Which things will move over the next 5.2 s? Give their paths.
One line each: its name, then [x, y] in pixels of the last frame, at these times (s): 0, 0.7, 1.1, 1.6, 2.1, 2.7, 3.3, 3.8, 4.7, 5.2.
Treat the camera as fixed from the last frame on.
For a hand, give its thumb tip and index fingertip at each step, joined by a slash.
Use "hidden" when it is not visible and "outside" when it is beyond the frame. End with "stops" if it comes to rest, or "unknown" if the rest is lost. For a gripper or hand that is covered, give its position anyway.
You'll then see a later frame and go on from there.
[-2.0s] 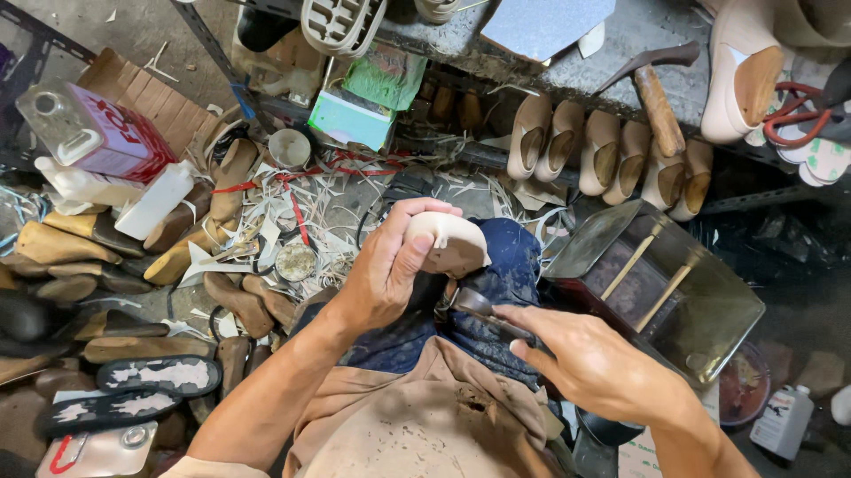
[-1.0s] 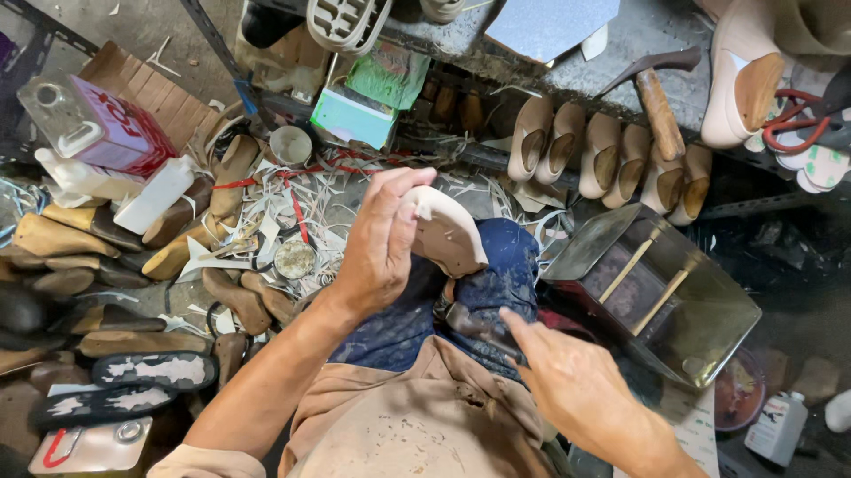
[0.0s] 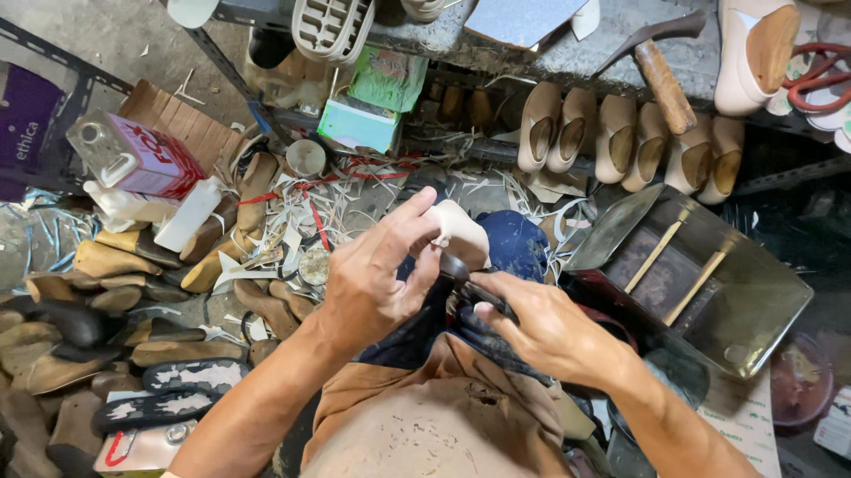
beige shoe on a wooden last: [460, 235] [457, 225] [443, 222] [447, 251] [455, 264] [459, 248] [467, 271] [465, 267] [460, 263] [469, 273]
metal lasting pincers: [472, 287] [483, 258] [488, 268] [477, 359] [500, 332] [508, 305] [534, 320] [516, 328] [523, 323] [539, 339]
left hand: [433, 246]/[436, 225] [436, 232]/[433, 231] [401, 237]/[421, 221] [450, 270]/[439, 223] [457, 297]/[464, 253] [461, 278]/[471, 259] [459, 287]/[480, 260] [467, 281]/[489, 257] [460, 286]/[480, 259] [471, 301]/[490, 269]
right hand: [480, 311]/[470, 285] [506, 273]/[489, 265] [500, 290]/[508, 306] [487, 383]/[485, 367] [503, 352]/[488, 357] [517, 325]/[519, 306] [579, 330]/[556, 304] [545, 363]/[536, 321] [567, 341]/[541, 310] [602, 361]/[571, 315]

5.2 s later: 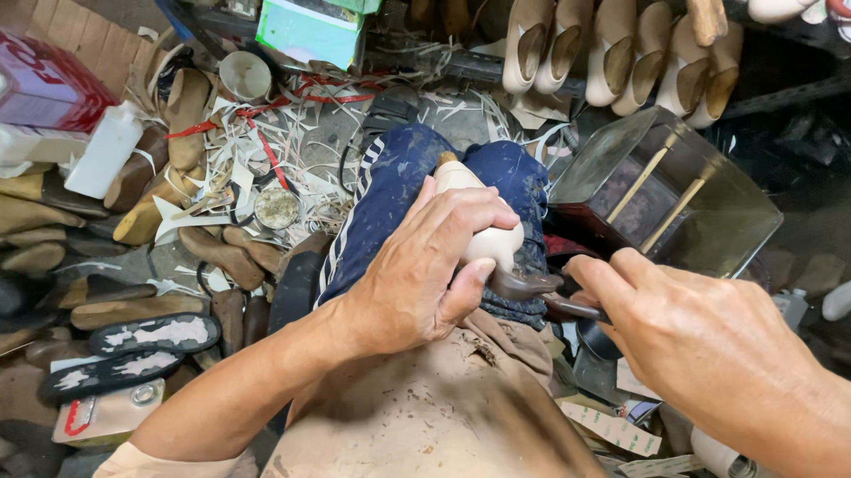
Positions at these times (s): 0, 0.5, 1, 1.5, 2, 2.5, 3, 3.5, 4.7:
beige shoe on a wooden last: [481, 228] [474, 230] [477, 228] [468, 229] [464, 221] [471, 223] [468, 207] [467, 223] [462, 225]
metal lasting pincers: [548, 292] [527, 289] [531, 285] [517, 295] [508, 277] [508, 295] [504, 267] [484, 286] [469, 295]
left hand: [484, 264]/[507, 223] [484, 254]/[505, 222] [478, 260]/[499, 228] [480, 257]/[500, 227] [462, 248]/[482, 211] [477, 254]/[496, 219] [466, 230]/[481, 193] [465, 251]/[478, 211] [455, 252]/[472, 221]
right hand: [617, 315]/[584, 266] [557, 320]/[549, 277] [561, 320]/[556, 270] [543, 330]/[534, 284] [527, 293]/[524, 263] [530, 319]/[521, 276] [506, 268]/[505, 252] [505, 303]/[493, 271] [457, 299]/[444, 308]

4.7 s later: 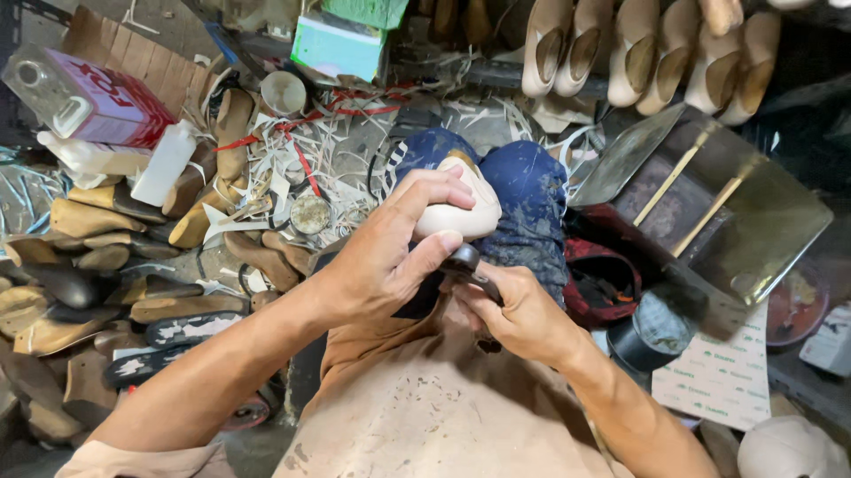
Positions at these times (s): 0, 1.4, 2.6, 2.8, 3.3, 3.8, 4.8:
beige shoe on a wooden last: [459, 208] [456, 228] [458, 238] [450, 241] [451, 233] [439, 231] [447, 232]
metal lasting pincers: [475, 281] [521, 343] stops
cobbler's hammer with wooden handle: [721, 13] [539, 132] [515, 160] [507, 179] [472, 237] [450, 250] [463, 262]
left hand: [452, 233]/[469, 205] [458, 218]/[456, 175] [460, 241]/[451, 173] [456, 243]/[446, 178] [443, 218]/[425, 179] stops
right hand: [464, 286]/[452, 295] [556, 172]/[543, 178] [518, 201]/[541, 236] [518, 208]/[530, 256] [493, 262]/[496, 243] [469, 275]/[475, 256] [477, 274]/[491, 261]

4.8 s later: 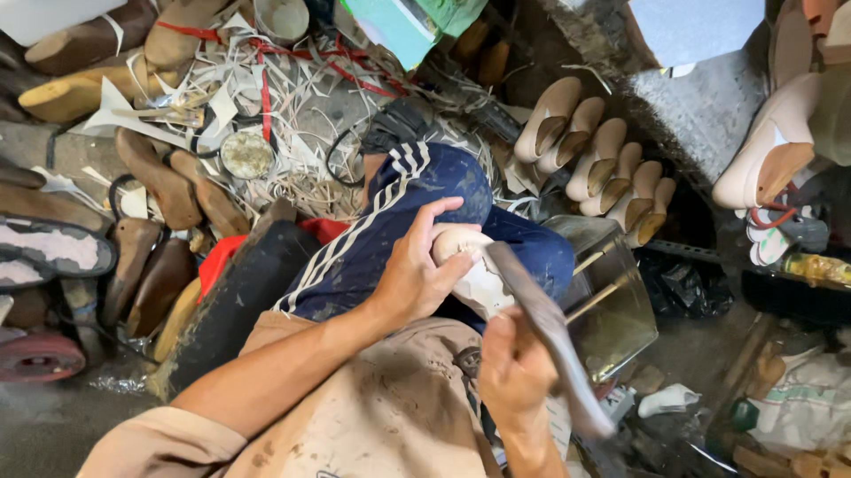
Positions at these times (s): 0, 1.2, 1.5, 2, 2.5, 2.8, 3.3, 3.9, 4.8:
beige shoe on a wooden last: [473, 270] [482, 272] [492, 275] [487, 284] [481, 290] [487, 291] [485, 299] [508, 300] [470, 289]
cobbler's hammer with wooden handle: [535, 325] [598, 296] [602, 338] [589, 307] [582, 325] [700, 390] [577, 303] [621, 360] [603, 359]
left hand: [473, 258]/[461, 204] [544, 208]/[542, 232] [543, 183]/[543, 232] [546, 191]/[538, 248] [537, 205]/[538, 260] [532, 202]/[537, 250] [525, 214]/[526, 249] [548, 342]/[568, 305] [525, 322]/[523, 297]
right hand: [501, 324]/[505, 312] [578, 296]/[569, 289] [583, 326]/[554, 329] [563, 305]/[559, 296] [556, 329]/[566, 307] [688, 396]/[682, 373] [561, 301]/[552, 291] [602, 354]/[603, 348] [573, 335]/[577, 354]

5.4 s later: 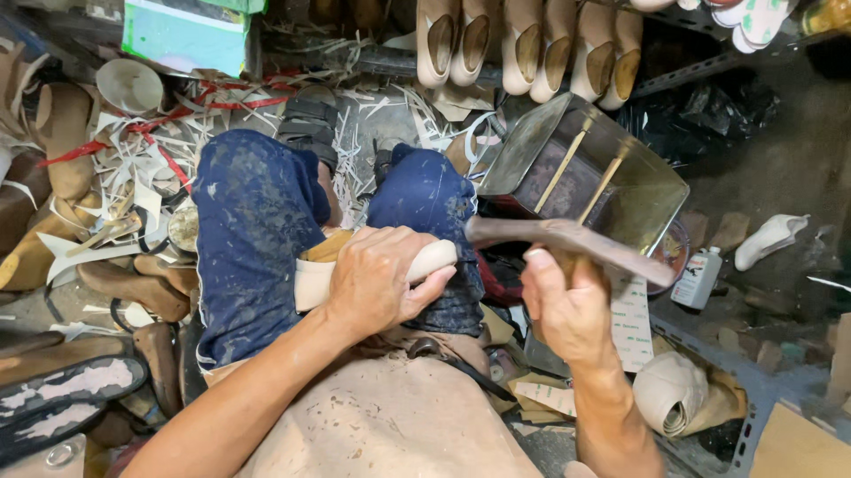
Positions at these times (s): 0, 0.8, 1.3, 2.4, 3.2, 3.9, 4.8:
beige shoe on a wooden last: [375, 268] [375, 316] [361, 311] [292, 355] [362, 235] [361, 234] [356, 216]
metal lasting pincers: [455, 362] [455, 362] [455, 362] [455, 362] [455, 362] [455, 362] [463, 346]
cobbler's hammer with wooden handle: [565, 247] [520, 276] [483, 355] [506, 288] [556, 269] [577, 39] outside
left hand: [447, 270]/[436, 250] [408, 341]/[407, 301] [384, 334]/[383, 301] [311, 411]/[301, 338] [384, 268]/[371, 231] [374, 278]/[369, 257] [293, 180]/[375, 179]
right hand: [535, 247]/[521, 285] [504, 284]/[495, 284] [461, 356]/[463, 316] [491, 291]/[485, 313] [533, 262]/[517, 270] [558, 63]/[571, 37] [468, 347]/[482, 335]

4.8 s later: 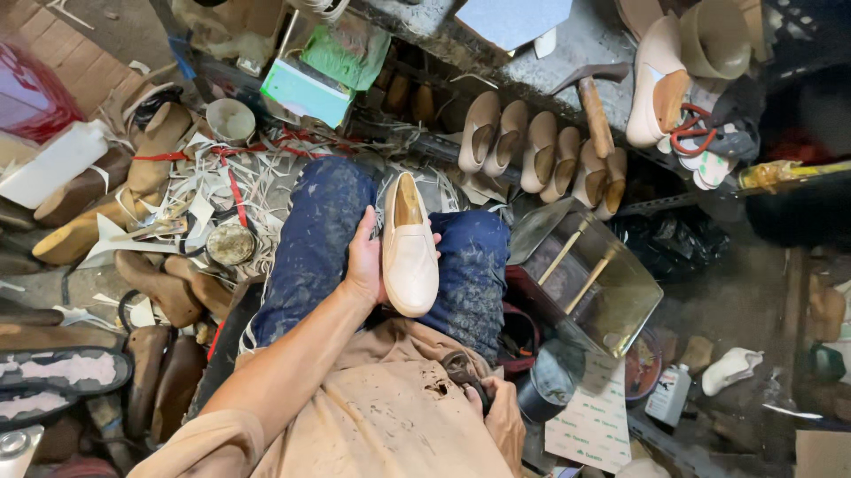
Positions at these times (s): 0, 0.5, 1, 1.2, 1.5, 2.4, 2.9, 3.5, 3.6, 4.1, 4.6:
beige shoe on a wooden last: [408, 247] [403, 250] [406, 252] [413, 265] [419, 281] [414, 286] [419, 285] [429, 268] [435, 254] [457, 275] [428, 242]
metal lasting pincers: [471, 385] [505, 376] [503, 358] [518, 331] [486, 261] [494, 231] [480, 238] [500, 339] [471, 350] [503, 359] [443, 292]
left hand: [369, 207]/[429, 222] [364, 212]/[421, 220] [369, 212]/[424, 220] [411, 260]/[394, 210] [419, 290]/[404, 234] [434, 239]/[443, 200] [446, 248]/[443, 218] [437, 303]/[440, 222] [442, 284]/[446, 205] [463, 301]/[472, 230] [445, 270]/[442, 192]
right hand: [473, 391]/[485, 384] [524, 373]/[484, 358] [490, 365]/[485, 355] [493, 351]/[495, 333] [447, 280]/[471, 255] [453, 247]/[469, 228] [449, 264]/[466, 243] [489, 353]/[472, 339] [468, 365]/[452, 339] [492, 376]/[479, 406] [440, 303]/[433, 312]

